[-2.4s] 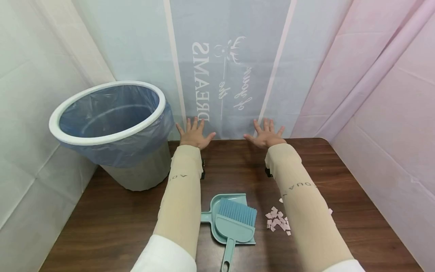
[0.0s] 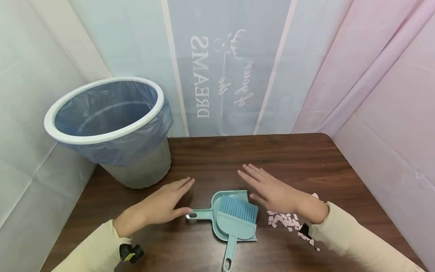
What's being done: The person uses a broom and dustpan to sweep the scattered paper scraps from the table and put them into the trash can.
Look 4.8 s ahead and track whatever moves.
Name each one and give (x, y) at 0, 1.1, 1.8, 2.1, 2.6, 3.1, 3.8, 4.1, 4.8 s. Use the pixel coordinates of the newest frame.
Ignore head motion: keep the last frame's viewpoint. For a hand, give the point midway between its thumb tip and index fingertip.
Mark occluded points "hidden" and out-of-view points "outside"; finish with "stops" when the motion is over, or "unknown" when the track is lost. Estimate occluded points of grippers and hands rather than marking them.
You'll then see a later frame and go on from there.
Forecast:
teal hand brush: (236, 221) (236, 221) (237, 220) (237, 220) (237, 220) (238, 213) (235, 203) (244, 195) (280, 193)

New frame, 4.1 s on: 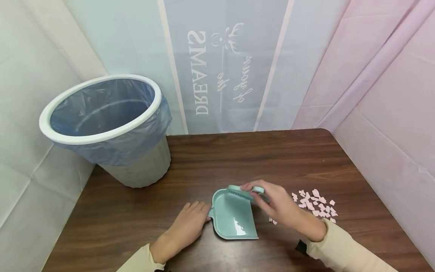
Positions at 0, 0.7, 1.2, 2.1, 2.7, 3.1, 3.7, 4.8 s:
teal hand brush: (244, 193) (281, 190) (288, 195) (275, 200) (269, 184) (266, 194) (276, 212) (284, 191)
pile of pink paper scraps: (273, 220) (273, 220) (273, 220) (270, 211) stops
right hand: (251, 193) (292, 178) (300, 187) (285, 189) (278, 177) (274, 190) (282, 198) (299, 179)

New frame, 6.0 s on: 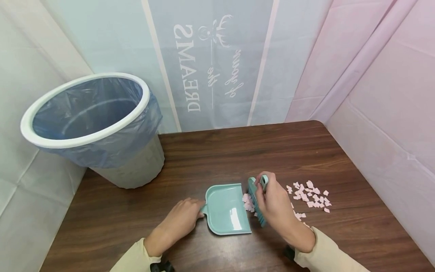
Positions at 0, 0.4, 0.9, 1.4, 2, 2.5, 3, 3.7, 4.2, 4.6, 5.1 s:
teal hand brush: (256, 198) (251, 200) (242, 200) (254, 193) (260, 198) (243, 201) (256, 194) (258, 196) (243, 201) (251, 192) (241, 201)
pile of pink paper scraps: (248, 202) (242, 205) (232, 206) (233, 207) (233, 207) (230, 207) stops
right hand: (264, 182) (258, 184) (252, 185) (266, 177) (268, 183) (255, 188) (267, 180) (266, 182) (254, 186) (265, 178) (252, 187)

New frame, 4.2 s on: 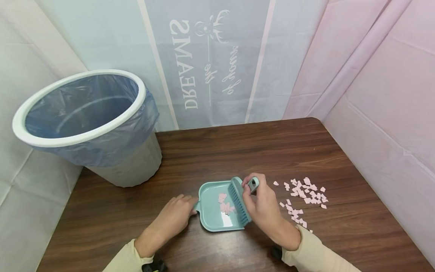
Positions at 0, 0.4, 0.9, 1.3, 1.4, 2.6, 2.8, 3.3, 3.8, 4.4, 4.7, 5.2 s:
teal plastic dustpan: (217, 206) (217, 206) (217, 206) (217, 206) (217, 206) (214, 203) (212, 201) (206, 187) (198, 174) (186, 157) (169, 144) (124, 119)
teal hand brush: (241, 199) (249, 189) (239, 199) (245, 192) (251, 192) (277, 192) stops
pile of pink paper scraps: (225, 205) (225, 205) (225, 205) (225, 205) (225, 205) (221, 203) (220, 200) (216, 186) (209, 172) (200, 154) (186, 141) (147, 113)
left hand: (199, 211) (199, 210) (199, 211) (199, 210) (199, 210) (195, 207) (193, 206) (185, 192) (174, 178) (156, 160) (135, 147) (81, 122)
right hand: (252, 184) (262, 176) (250, 185) (259, 178) (265, 177) (295, 175) stops

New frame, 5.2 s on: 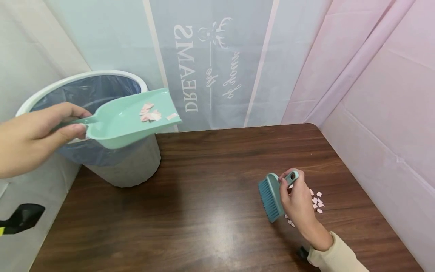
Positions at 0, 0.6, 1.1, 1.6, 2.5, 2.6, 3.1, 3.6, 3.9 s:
teal plastic dustpan: (127, 119) (81, 96) (70, 93) (68, 91) (68, 84) (69, 84) (79, 89) (92, 91) (105, 92)
pile of pink paper scraps: (150, 114) (101, 90) (89, 92) hidden hidden hidden hidden hidden hidden
left hand: (85, 122) (37, 98) (27, 93) (27, 89) (22, 83) (24, 84) (34, 88) (46, 91) (61, 94)

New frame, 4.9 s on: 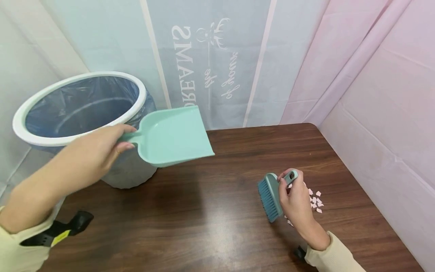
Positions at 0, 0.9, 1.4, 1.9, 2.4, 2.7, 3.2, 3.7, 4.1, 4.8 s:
teal plastic dustpan: (171, 137) (203, 186) (212, 200) (215, 206) stops
teal hand brush: (273, 194) (273, 194) (273, 194) (272, 194) (272, 195) (272, 195) (281, 193) (295, 196) (294, 199) (284, 200)
pile of pink paper scraps: (289, 221) (289, 221) (289, 221) (289, 221) (289, 221) (289, 221) (289, 221) (289, 221) (289, 221) (280, 214)
left hand: (135, 140) (180, 190) (192, 206) (196, 212) stops
right hand: (289, 178) (289, 178) (289, 179) (288, 178) (287, 178) (289, 179) (299, 176) (310, 183) (304, 187) (290, 187)

